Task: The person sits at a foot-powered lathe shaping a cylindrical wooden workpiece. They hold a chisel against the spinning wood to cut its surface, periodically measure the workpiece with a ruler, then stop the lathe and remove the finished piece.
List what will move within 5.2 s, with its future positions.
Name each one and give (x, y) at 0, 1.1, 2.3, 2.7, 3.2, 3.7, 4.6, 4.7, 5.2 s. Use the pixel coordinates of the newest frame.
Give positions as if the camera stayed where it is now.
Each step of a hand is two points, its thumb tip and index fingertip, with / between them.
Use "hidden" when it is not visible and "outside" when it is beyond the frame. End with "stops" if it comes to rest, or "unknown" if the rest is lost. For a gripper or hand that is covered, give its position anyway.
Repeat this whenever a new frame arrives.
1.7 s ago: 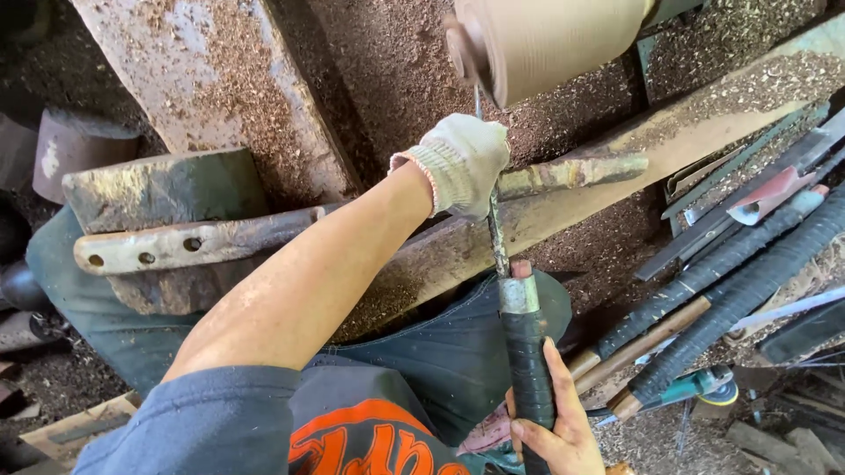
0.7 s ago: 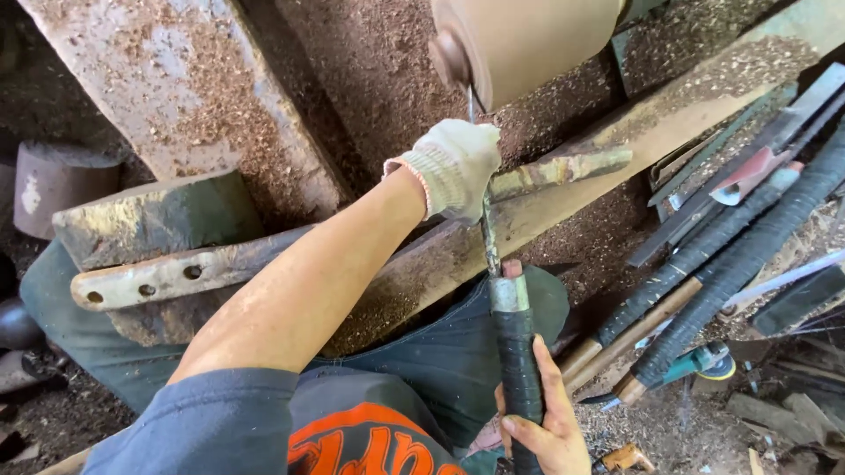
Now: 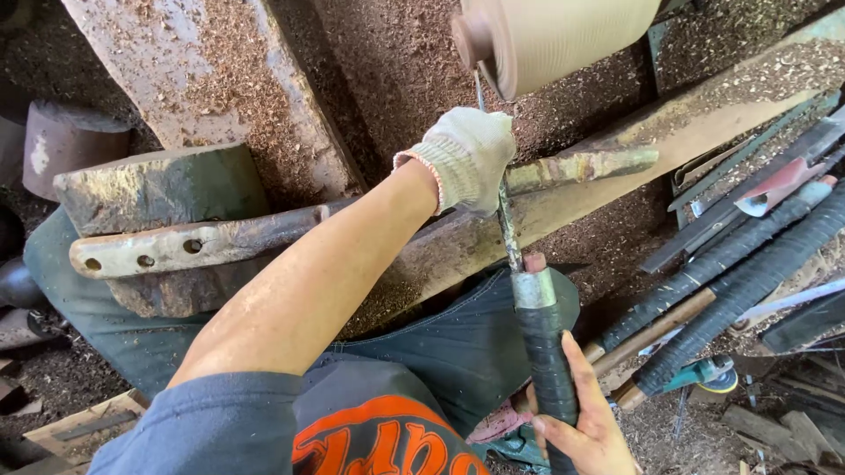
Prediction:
long chisel with black-wrapped handle: (537, 313) (516, 323) (562, 338) (547, 361) (554, 320) (547, 315) (523, 322) (519, 321) (527, 320)
left hand: (480, 193)/(478, 165) (473, 205)/(477, 173) (477, 176)/(481, 136) (464, 38)/(446, 40) (495, 181)/(506, 145) (498, 188)/(486, 156) (494, 195)/(487, 156) stops
right hand: (537, 427)/(566, 334) (504, 434)/(544, 351) (602, 428)/(591, 358) (572, 465)/(589, 380) (577, 426)/(601, 340) (549, 413)/(577, 321) (521, 423)/(556, 337) (513, 422)/(551, 335) (528, 417)/(560, 333)

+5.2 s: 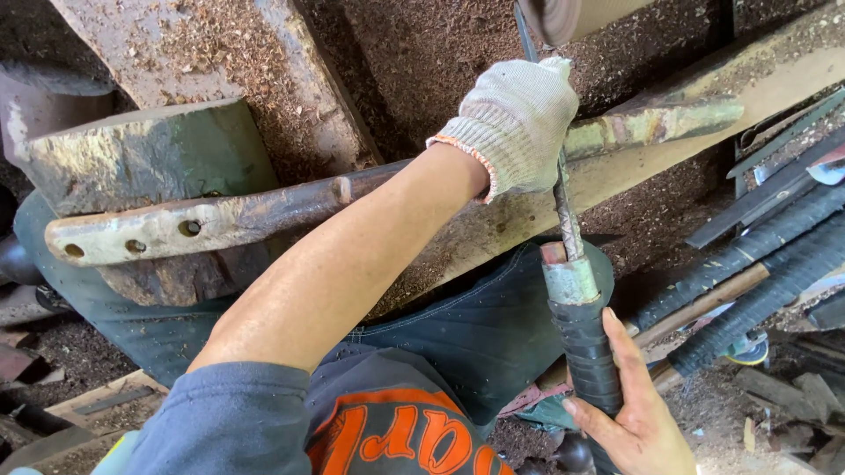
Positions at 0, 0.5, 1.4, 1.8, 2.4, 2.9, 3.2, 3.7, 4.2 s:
long chisel with black-wrapped handle: (576, 305) (586, 298) (561, 303) (576, 299) (571, 299) (562, 301) (568, 325) (680, 359) (682, 204)
left hand: (540, 163)/(537, 124) (539, 158)/(531, 122) (537, 165)/(532, 115) (537, 158)/(534, 121) (536, 162)/(528, 117) (532, 157)/(530, 114) (539, 121)/(559, 71) outside outside
right hand: (570, 405)/(607, 317) (588, 395)/(618, 309) (555, 407)/(581, 327) (579, 404)/(596, 327) (572, 408)/(593, 336) (557, 404)/(581, 327) (567, 420)/(593, 352) (640, 428)/(660, 363) (609, 224)/(609, 202)

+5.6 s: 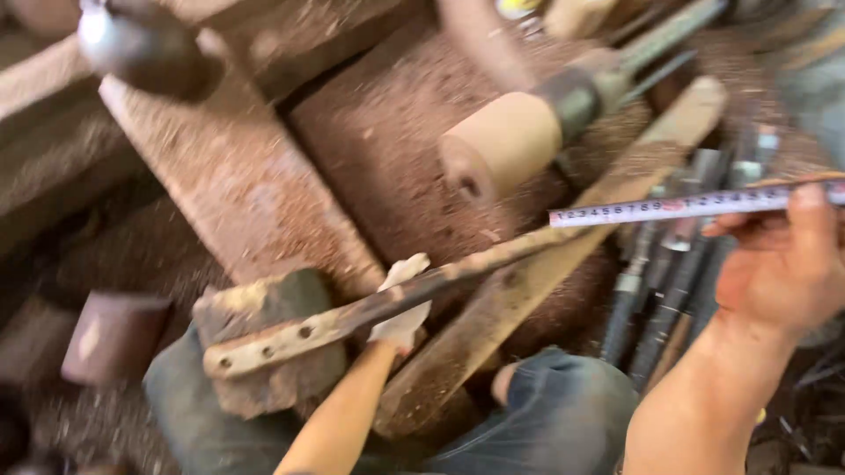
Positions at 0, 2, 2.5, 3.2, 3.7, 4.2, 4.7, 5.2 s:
flexible measuring ruler strip: (713, 205) (444, 196) (448, 194) (400, 235) (351, 275) (456, 207) (457, 195) (459, 195)
left hand: (409, 276)/(415, 271) (452, 225)/(453, 209) (448, 226)/(451, 213) (442, 341)/(441, 328) (439, 256)/(432, 234) (439, 218)/(430, 219) (440, 205)/(430, 203) (442, 206)/(436, 212)

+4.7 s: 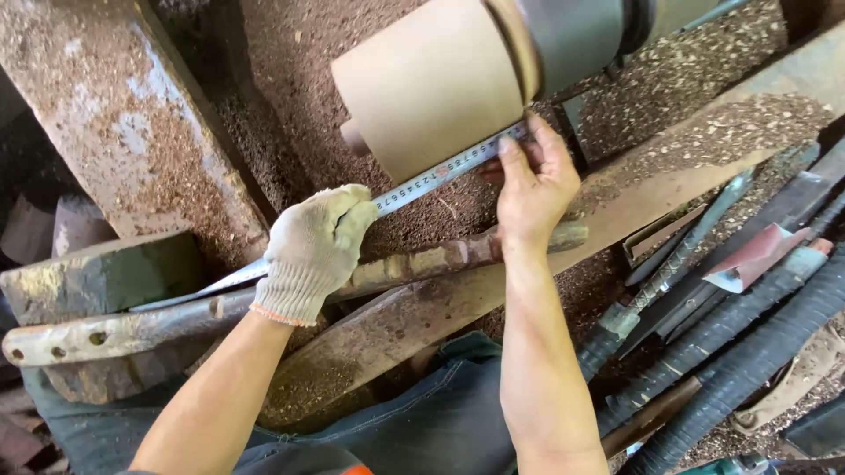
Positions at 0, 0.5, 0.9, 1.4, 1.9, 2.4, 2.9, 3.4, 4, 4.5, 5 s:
long chisel with black-wrapped handle: (606, 338) (606, 338) (606, 338) (606, 338) (606, 338) (606, 338) (606, 338) (610, 316) outside outside outside
flexible measuring ruler strip: (370, 211) (371, 214) (374, 213) (354, 220) (354, 219) (368, 216) (808, 335) (801, 392) stops
wooden tool rest bar with holes: (304, 290) (304, 290) (304, 290) (304, 290) (304, 290) (304, 290) (304, 290) (304, 290) (314, 272) (313, 286) (305, 275)
left hand: (371, 207)/(368, 197) (373, 210)/(372, 213) (374, 208)/(371, 207) (377, 202)/(365, 198) (378, 206)/(369, 214) (389, 207)/(378, 210) (483, 147)/(453, 38) (409, 184)/(371, 94) (366, 287)/(340, 245) (340, 308)/(329, 265) (251, 302)/(261, 258)
right hand: (506, 138)/(530, 111) (509, 136)/(525, 108) (511, 135)/(528, 106) (522, 135)/(535, 110) (519, 131)/(531, 107) (544, 150)/(587, 115) (677, 430)/(678, 420) (555, 386)/(593, 381) outside outside outside

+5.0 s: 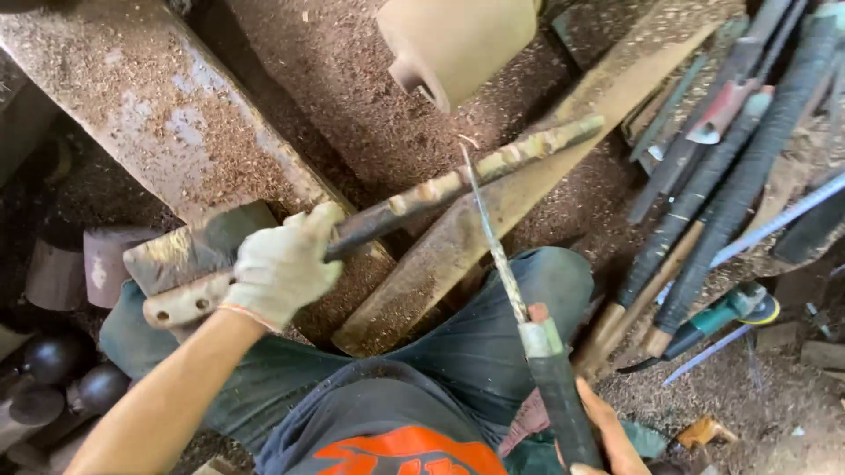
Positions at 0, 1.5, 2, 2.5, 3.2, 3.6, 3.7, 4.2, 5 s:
long chisel with black-wrapped handle: (548, 359) (503, 320) (505, 327) (499, 314) (497, 313) (495, 310) (494, 310) (492, 308) (494, 302)
wooden tool rest bar with holes: (370, 224) (401, 222) stops
left hand: (333, 257)/(330, 216) (457, 194)/(463, 179) (457, 194)/(463, 179) (452, 196)/(460, 179) (442, 198)/(450, 181) (450, 198)/(457, 181) (451, 196)/(458, 178) (445, 193)/(454, 178) (445, 192)/(453, 174)
right hand: (582, 415)/(561, 408) (542, 425)/(533, 390) (530, 464)/(541, 419) (502, 449)/(539, 380) (520, 436)/(535, 386) (500, 445)/(539, 379) (501, 447)/(540, 380) (498, 446)/(537, 376) (500, 447)/(537, 370)

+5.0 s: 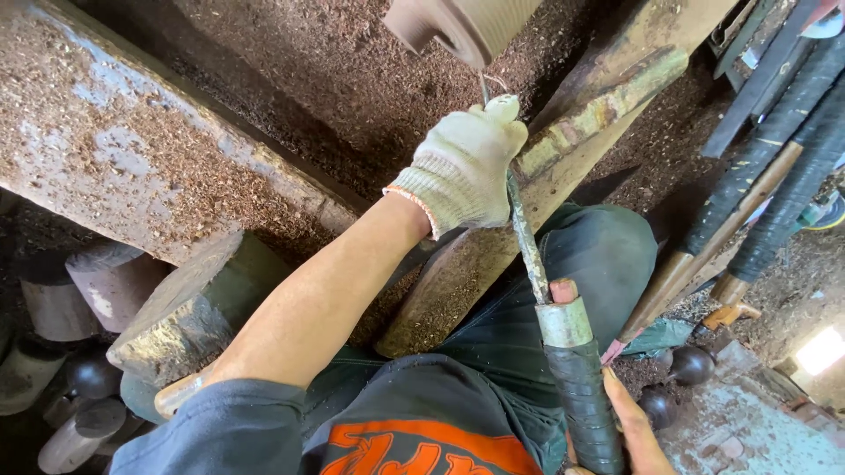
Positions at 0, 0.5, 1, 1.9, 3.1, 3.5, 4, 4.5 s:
long chisel with black-wrapped handle: (569, 346) (568, 341) (568, 340) (569, 336) (570, 333) (570, 330) (568, 327) (571, 323)
left hand: (486, 188)/(496, 162) (486, 188)/(495, 159) (488, 193)/(497, 162) (494, 186)/(503, 155) (494, 195)/(495, 169) (499, 200)/(500, 167) (496, 204)/(499, 170) (499, 196)/(500, 168)
right hand: (568, 465)/(605, 377) (563, 458)/(601, 369) (562, 455)/(599, 366) (562, 445)/(596, 362) (570, 444)/(597, 350) (569, 435)/(598, 353) (565, 428)/(596, 348) (569, 425)/(596, 341)

